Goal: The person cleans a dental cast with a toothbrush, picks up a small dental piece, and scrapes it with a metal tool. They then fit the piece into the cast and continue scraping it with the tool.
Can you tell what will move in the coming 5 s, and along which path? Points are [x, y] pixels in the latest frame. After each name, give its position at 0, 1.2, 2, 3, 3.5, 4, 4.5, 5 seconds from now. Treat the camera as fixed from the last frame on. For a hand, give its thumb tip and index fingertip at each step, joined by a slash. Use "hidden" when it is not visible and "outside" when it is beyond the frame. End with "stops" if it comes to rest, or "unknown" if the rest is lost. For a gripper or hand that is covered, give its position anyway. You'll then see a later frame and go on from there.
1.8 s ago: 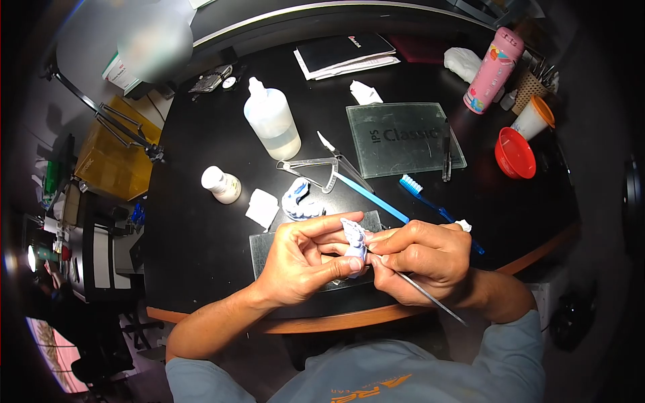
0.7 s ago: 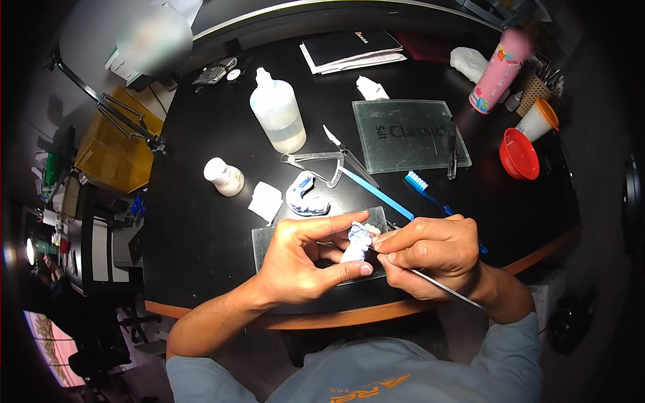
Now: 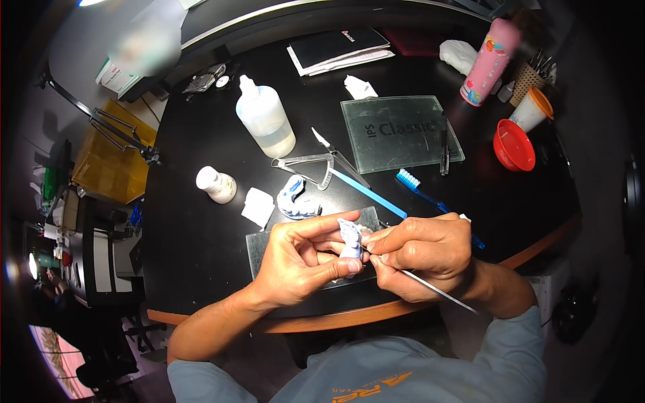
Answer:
left hand: [356, 266]/[357, 213] [349, 277]/[357, 210] [365, 272]/[343, 222] [365, 268]/[343, 229] [368, 275]/[341, 227] [364, 277]/[340, 224] [357, 279]/[344, 220] [357, 278]/[343, 224]

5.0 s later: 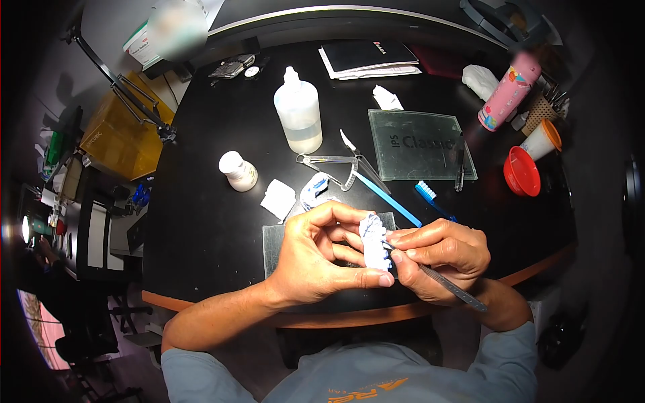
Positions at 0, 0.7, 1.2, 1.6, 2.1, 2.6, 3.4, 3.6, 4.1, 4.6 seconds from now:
pale blue partial dental cast: [375, 243] [376, 247] [376, 250] [375, 250] [377, 251] [376, 249] [377, 246] [354, 247] [331, 203] [335, 208]
flat-handled metal scalpel: [434, 275] [441, 276] [437, 276] [436, 275] [437, 279] [438, 279] [446, 275] [476, 244] [436, 221] [411, 212]
left hand: [381, 275]/[372, 222] [389, 281]/[371, 225] [391, 282]/[372, 227] [390, 283]/[371, 227] [390, 285]/[371, 228] [385, 284]/[372, 226] [382, 280]/[379, 214] [353, 265]/[367, 228] [337, 223]/[340, 172] [343, 239]/[341, 182]
right hand: [395, 258]/[406, 256] [401, 255]/[414, 257] [396, 259]/[413, 260] [395, 258]/[411, 260] [396, 260]/[408, 262] [398, 261]/[409, 260] [409, 258]/[419, 261] [439, 222]/[447, 232] [435, 230]/[451, 238] [441, 224]/[455, 220]

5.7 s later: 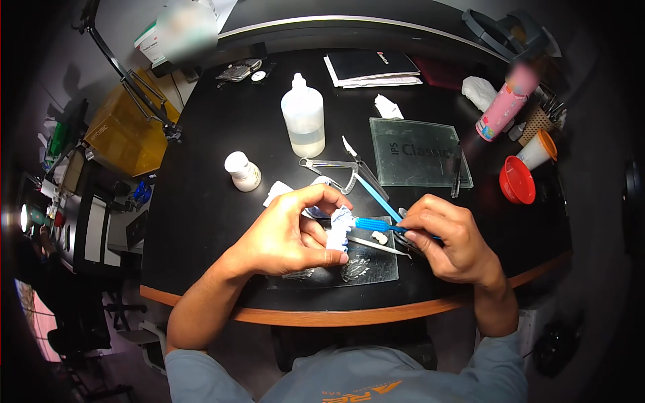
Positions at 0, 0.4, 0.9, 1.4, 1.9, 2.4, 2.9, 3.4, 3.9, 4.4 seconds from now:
pale blue partial dental cast: [340, 231] [346, 236] [356, 237] [359, 243] [357, 220] [339, 200] [340, 203] [352, 220] [364, 236] [361, 236]
blue toothbrush: [403, 230] [418, 230] [420, 233] [414, 234] [420, 222] [451, 205] [438, 211] stops
small ivory dental bridge: [380, 238] [380, 238] [380, 238] [380, 238] [380, 238] [380, 238] [380, 238] [378, 233] [376, 230] [368, 230]
left hand: [342, 259]/[346, 213] [346, 259]/[354, 216] [352, 258]/[364, 214] [353, 259]/[367, 212] [354, 245]/[358, 188] [345, 219]/[338, 172] [343, 224]/[344, 176] [356, 246]/[357, 198] [371, 261]/[364, 217] [370, 257]/[360, 214]
right hand: [409, 235]/[405, 227] [422, 234]/[418, 227] [423, 238]/[420, 231] [410, 237]/[406, 230] [417, 229]/[415, 222] [453, 211]/[457, 209] [393, 241]/[392, 231] [387, 242]/[384, 236] [379, 243]/[384, 235] [380, 253]/[374, 231]

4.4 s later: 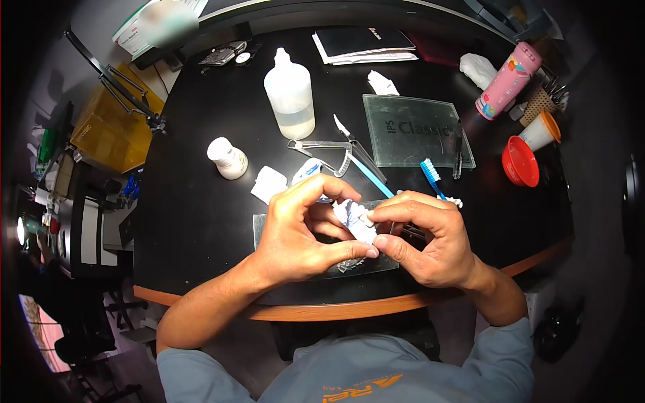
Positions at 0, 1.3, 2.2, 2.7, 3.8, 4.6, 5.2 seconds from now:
pale blue partial dental cast: [357, 225] [362, 231] [361, 231] [363, 238] [366, 235] stops
small ivory dental bridge: [365, 217] [363, 221] [362, 221] [365, 226] [369, 242] stops
left hand: [368, 248]/[355, 200] [368, 244]/[364, 214] [371, 249]/[358, 218] [360, 241]/[363, 221] [367, 250]/[371, 217] stops
right hand: [379, 242]/[371, 218] [379, 249]/[374, 217] [380, 245]/[373, 215] [380, 245]/[375, 218] [382, 245]/[384, 226] stops

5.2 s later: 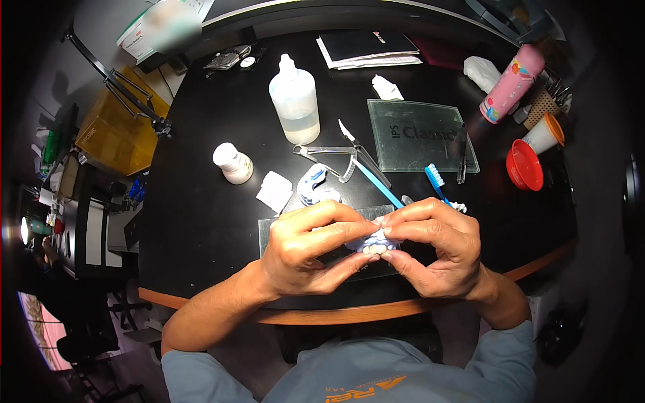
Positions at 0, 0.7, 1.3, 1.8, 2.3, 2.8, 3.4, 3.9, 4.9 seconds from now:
small ivory dental bridge: [374, 250] [374, 251] [374, 248] [374, 245] [374, 242] [371, 235] [367, 231] stops
left hand: [369, 254]/[375, 225] [369, 253]/[374, 220] [369, 256]/[375, 224] [367, 256]/[375, 223] [368, 244]/[368, 216] [365, 246]/[367, 227] [363, 240]/[363, 224] [359, 233]/[365, 220] [360, 233]/[368, 217]
right hand: [388, 253]/[389, 232] [387, 255]/[389, 228] [389, 252]/[388, 229] [389, 253]/[386, 229] [388, 251]/[389, 223] [386, 247]/[385, 230] [393, 239]/[382, 231] stops

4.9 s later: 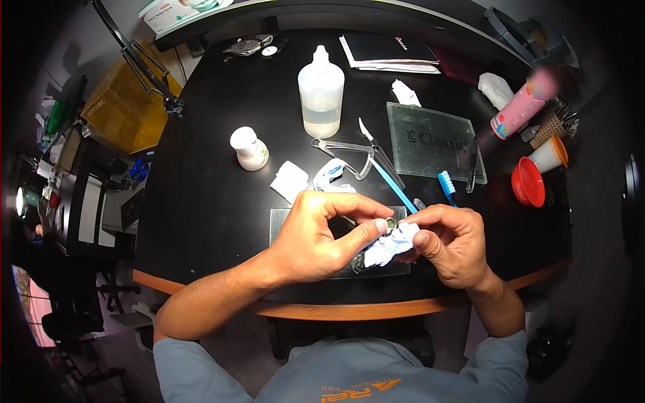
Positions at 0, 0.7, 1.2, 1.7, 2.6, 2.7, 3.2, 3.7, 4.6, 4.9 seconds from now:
left hand: [380, 229]/[388, 214] [380, 229]/[388, 215] [378, 228]/[385, 208] [380, 228]/[386, 208] [369, 224]/[388, 210] [367, 225]/[388, 212] [372, 227]/[389, 212] [374, 227]/[388, 211] [376, 239]/[387, 217] [378, 242]/[387, 219]

